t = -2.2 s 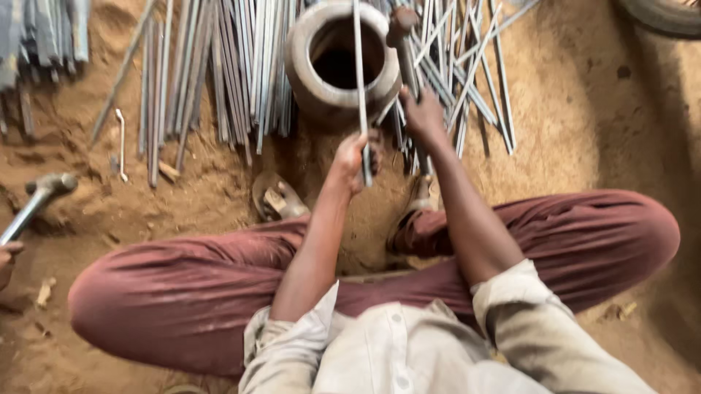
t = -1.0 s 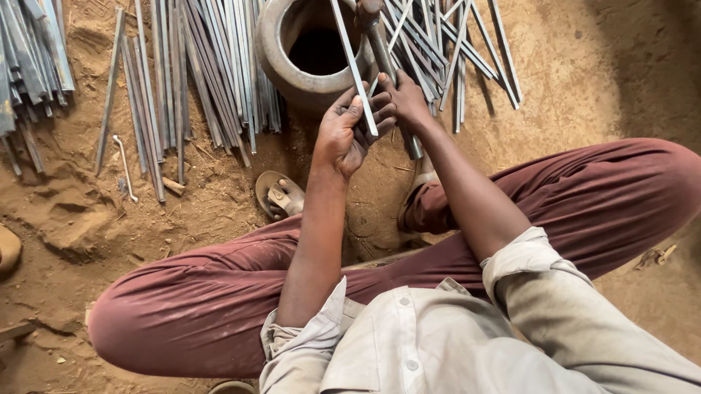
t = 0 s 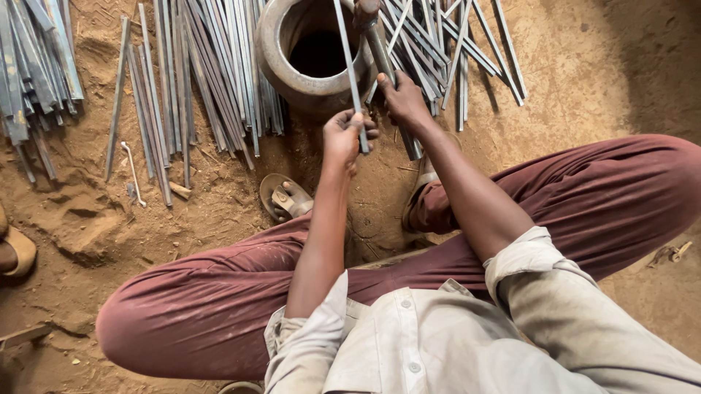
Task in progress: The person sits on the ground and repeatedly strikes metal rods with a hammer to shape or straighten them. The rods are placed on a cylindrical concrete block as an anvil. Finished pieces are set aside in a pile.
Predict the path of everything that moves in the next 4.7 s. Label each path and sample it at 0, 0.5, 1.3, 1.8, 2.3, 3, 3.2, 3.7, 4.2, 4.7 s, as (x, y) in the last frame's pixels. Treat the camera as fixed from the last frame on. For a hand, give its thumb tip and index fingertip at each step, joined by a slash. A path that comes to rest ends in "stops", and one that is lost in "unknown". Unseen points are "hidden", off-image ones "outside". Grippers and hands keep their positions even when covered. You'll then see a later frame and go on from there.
hammer with rusty head and steel handle: (383, 63) (376, 70) (431, 17) (378, 35) (378, 0) (392, 54) (387, 58) (388, 68) (386, 69) (389, 74)
thin square steel rod: (349, 63) (326, 45) (323, 55) (321, 47) (334, 54) (328, 50) (325, 49) (324, 52) (326, 53) (328, 49)
left hand: (360, 110)/(365, 111) (339, 97)/(340, 107) (336, 101)/(346, 113) (336, 102)/(345, 116) (345, 123)/(354, 137) (340, 123)/(351, 141) (341, 122)/(353, 133) (330, 101)/(345, 85) (331, 99)/(346, 83) (341, 107)/(352, 95)
right hand: (381, 78)/(396, 74) (383, 83)/(385, 94) (420, 21)/(422, 20) (381, 56)/(380, 52) (379, 33)/(373, 28) (391, 88)/(393, 81) (385, 95)/(391, 90) (377, 96)/(384, 93) (376, 99)/(383, 95) (379, 102)/(383, 99)

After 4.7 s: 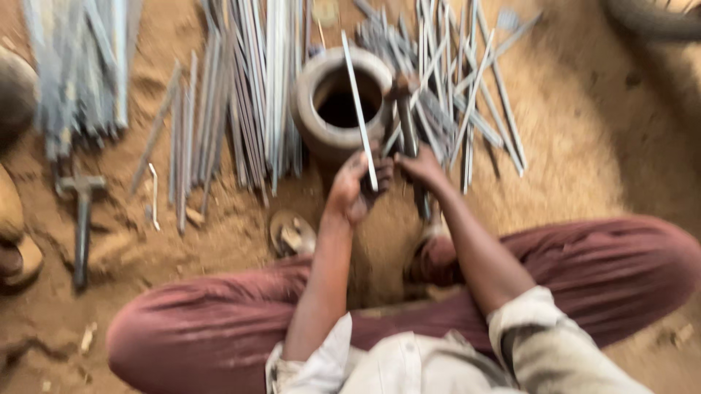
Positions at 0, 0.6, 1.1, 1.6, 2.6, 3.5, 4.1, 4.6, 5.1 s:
hammer with rusty head and steel handle: (409, 137) (415, 148) (400, 158) (382, 207) (383, 220) stops
thin square steel rod: (359, 112) (368, 124) (363, 111) (361, 112) hidden hidden hidden hidden hidden
left hand: (365, 160)/(375, 150) (370, 166)/(382, 156) (365, 152)/(377, 142) (364, 151)/(379, 154) (390, 176)/(388, 174) (394, 171)/(386, 163) (385, 170)/(377, 164) (383, 167)/(377, 160) (381, 161)/(375, 157)
right hand: (396, 160)/(400, 157) (396, 166)/(400, 171) (383, 161)/(380, 163) (371, 208)/(373, 214) (401, 138)/(402, 136) (405, 103)/(409, 98) (406, 106)/(400, 106) (405, 99)/(400, 98) (361, 84)/(357, 72)

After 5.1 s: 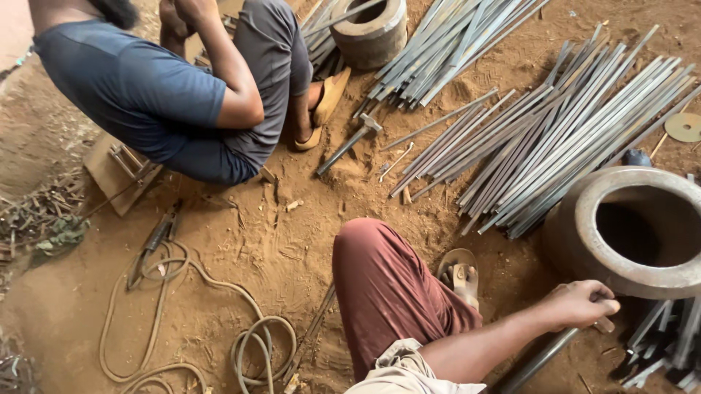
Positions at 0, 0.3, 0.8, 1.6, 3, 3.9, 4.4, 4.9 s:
thin square steel rod: hidden hidden hidden hidden hidden hidden (463, 166) (473, 178)
left hand: (617, 307)/(607, 299) (592, 274)/(598, 267) (535, 201)/(540, 185) (439, 332)/(444, 329) (420, 239)/(417, 239) (456, 195)/(437, 188) (447, 191)/(436, 194) (465, 190)/(460, 190)
right hand: outside (697, 235)/(700, 213) (664, 231)/(664, 218) (623, 241)/(624, 226) (630, 268)/(637, 268) (624, 259)/(658, 257) (623, 256)/(659, 255) (629, 259)/(665, 253)

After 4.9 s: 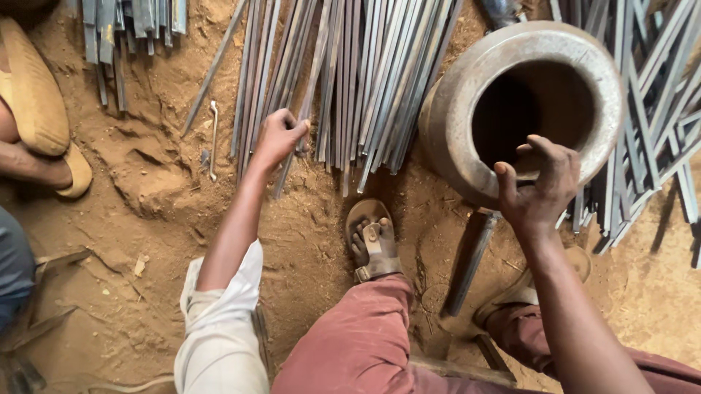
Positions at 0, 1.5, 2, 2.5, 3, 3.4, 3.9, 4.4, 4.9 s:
hammer with rusty head and steel handle: (475, 250) (475, 250) (475, 250) (459, 255) (516, 256) outside (562, 126) outside outside
thin square steel rod: (307, 101) (325, 142) (362, 122) (476, 202) (471, 187) (471, 180) (471, 172) (472, 190) (468, 189)
left hand: (306, 123)/(300, 124) (299, 203)/(301, 210) (323, 199)/(323, 209) (464, 228)/(472, 245) (462, 211)/(466, 229) (464, 202)/(468, 222) (460, 205)/(465, 219) (473, 223)/(463, 237) (463, 217)/(465, 230)
right hand: (497, 158)/(531, 141) (497, 153)/(524, 136) (483, 215)/(488, 217) (444, 249)/(465, 247) (515, 220)/(510, 231) (692, 210)/(642, 206) (560, 145)/(543, 169) outside/(698, 91) (677, 109)/(633, 125)

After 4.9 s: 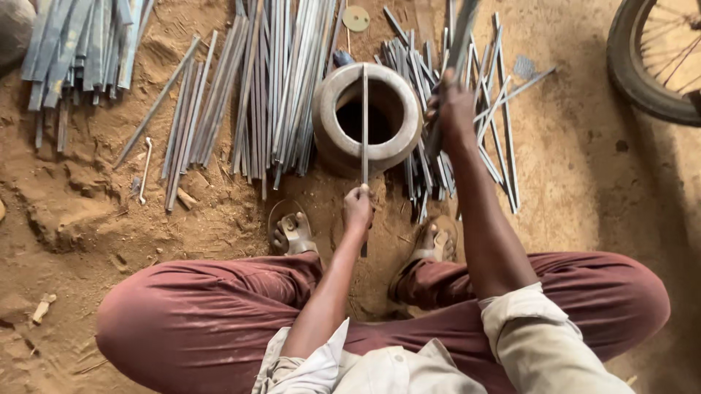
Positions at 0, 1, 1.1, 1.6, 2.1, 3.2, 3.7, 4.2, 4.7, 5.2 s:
hammer with rusty head and steel handle: (459, 46) (436, 127) (436, 131) (522, 58) (421, 139) (544, 60) (467, 92) (429, 148) (429, 156) (525, 83)
thin square steel rod: (365, 160) (368, 149) (369, 147) (368, 119) (367, 125) (376, 132) (377, 134) (372, 132) (372, 131) (369, 121)
left hand: (366, 180)/(371, 192) (371, 200)/(371, 211) (373, 195)/(373, 206) (369, 184)/(374, 198) (367, 184)/(368, 190) (370, 201)/(374, 203) (372, 187)/(376, 204) (368, 170)/(386, 174) (375, 179)/(374, 187) (368, 176)/(373, 186)
right hand: (448, 67)/(436, 84) (428, 140)/(424, 155) (428, 138)/(423, 153) (528, 59)/(509, 53) (412, 155)/(414, 154) (469, 64)/(469, 71) (436, 112)/(440, 122) (418, 169)/(425, 164) (416, 171)/(422, 171) (516, 73)/(507, 80)

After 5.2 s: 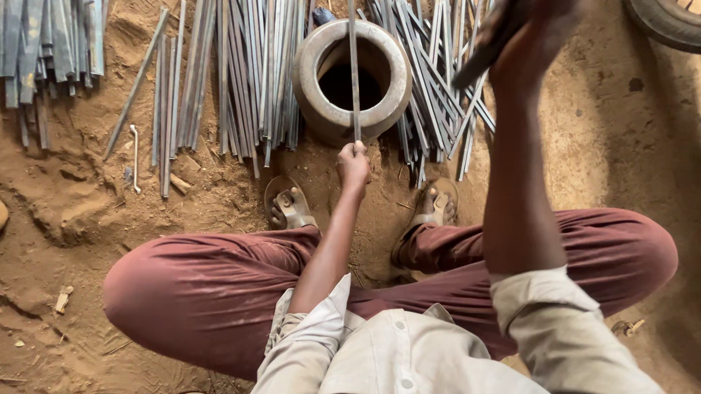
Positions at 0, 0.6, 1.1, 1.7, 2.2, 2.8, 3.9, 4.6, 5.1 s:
hammer with rusty head and steel handle: (513, 16) (402, 56) (441, 16) (472, 52) (429, 113) (420, 101) (509, 190) (451, 194) (462, 196)
thin square steel rod: (355, 82) (342, 82) (349, 90) (354, 95) (351, 85) (353, 80) (409, 104) (356, 95) (353, 98)
left hand: (359, 140)/(365, 151) (353, 141)/(363, 150) (356, 156)/(362, 165) (363, 147)/(372, 157) (356, 123)/(371, 127) (360, 130)/(372, 128) (343, 50)/(340, 33) (361, 158)/(352, 158) (365, 150)/(367, 154)
right hand: (500, 4)/(492, 15) (397, 65)/(396, 90) (425, 24)/(410, 46) (454, 67)/(449, 87) (422, 111)/(425, 123) (413, 108)/(415, 124) (509, 184)/(494, 196) (452, 183)/(441, 193) (460, 185)/(451, 194)

